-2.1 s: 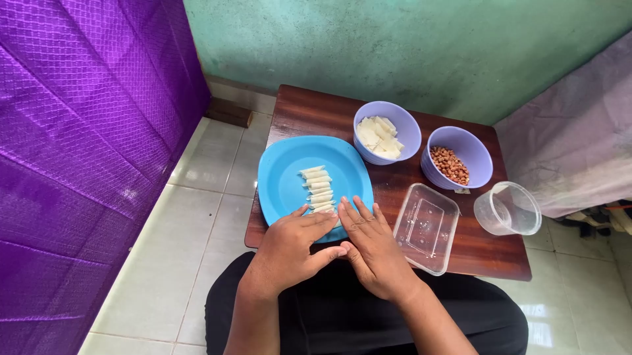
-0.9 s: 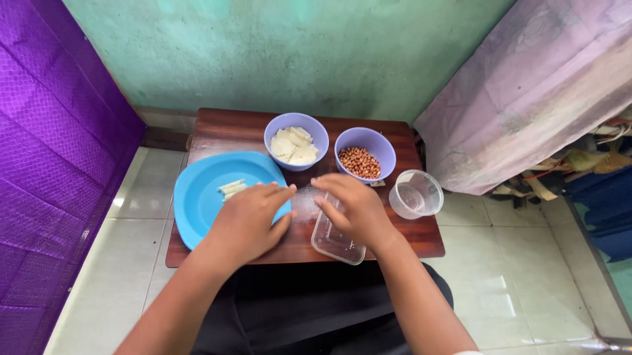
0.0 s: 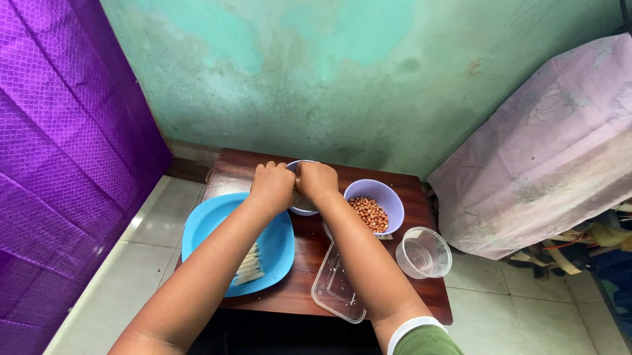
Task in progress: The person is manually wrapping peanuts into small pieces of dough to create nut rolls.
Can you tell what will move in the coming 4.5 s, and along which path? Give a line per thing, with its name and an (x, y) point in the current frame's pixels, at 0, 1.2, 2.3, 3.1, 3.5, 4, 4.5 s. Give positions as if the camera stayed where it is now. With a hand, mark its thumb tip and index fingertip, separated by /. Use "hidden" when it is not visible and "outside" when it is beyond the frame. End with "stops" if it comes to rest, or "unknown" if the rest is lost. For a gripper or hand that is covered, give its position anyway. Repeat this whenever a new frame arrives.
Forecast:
thin white dough wrapper: (297, 191) (327, 226) (353, 257) (353, 252) (359, 252) (356, 249) (354, 249)
left hand: (286, 190)/(287, 185) (326, 218)/(329, 207) (351, 266)/(348, 241) (349, 262)/(345, 238) stops
right hand: (297, 178)/(299, 179) (333, 222)/(339, 207) (361, 257)/(361, 243) (358, 260)/(361, 240) stops

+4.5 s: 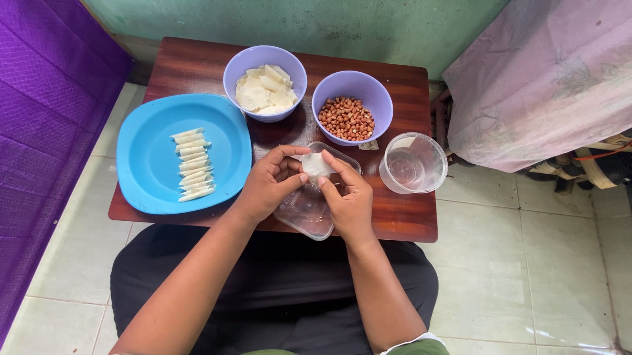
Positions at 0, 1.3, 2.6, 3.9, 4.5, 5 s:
thin white dough wrapper: (315, 166) (314, 172) (316, 173) (314, 176) stops
left hand: (308, 179)/(309, 149) (308, 180)/(308, 152) (304, 173)/(308, 150) (311, 177)/(310, 154) (313, 181)/(310, 161) (314, 183)/(312, 165)
right hand: (320, 179)/(326, 150) (325, 177)/(329, 150) (332, 171)/(331, 158) (324, 172)/(328, 157) stops

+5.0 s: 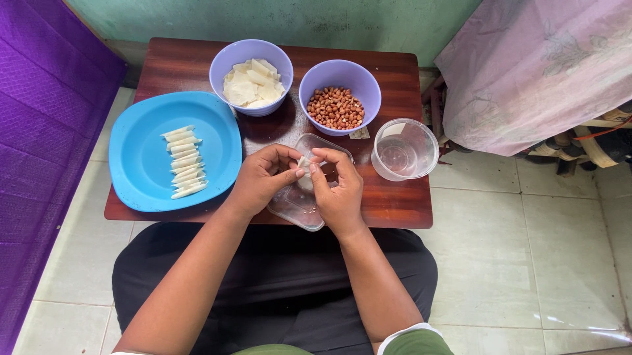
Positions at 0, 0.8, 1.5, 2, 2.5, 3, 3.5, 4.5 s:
right hand: (312, 163)/(314, 149) (307, 165)/(310, 149) (309, 162)/(317, 146) (309, 168)/(309, 153) (312, 171)/(311, 158) (309, 172)/(308, 161) stops

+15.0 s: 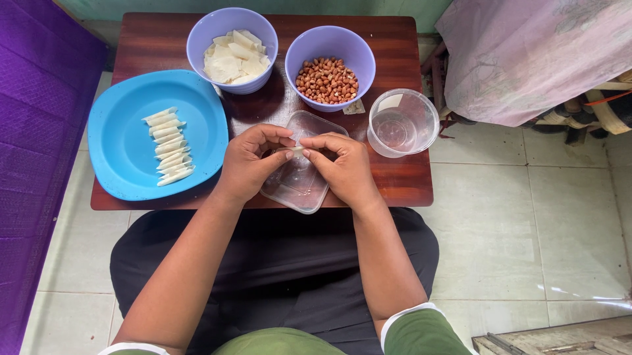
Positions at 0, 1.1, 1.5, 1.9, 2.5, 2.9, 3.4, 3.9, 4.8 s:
right hand: (304, 151)/(299, 144) (303, 155)/(300, 147) (307, 155)/(300, 152) (301, 157)/(298, 147) (300, 152)/(301, 141) (298, 149)/(303, 142) (301, 142)/(309, 151) (293, 152)/(303, 124) (308, 153)/(303, 134)

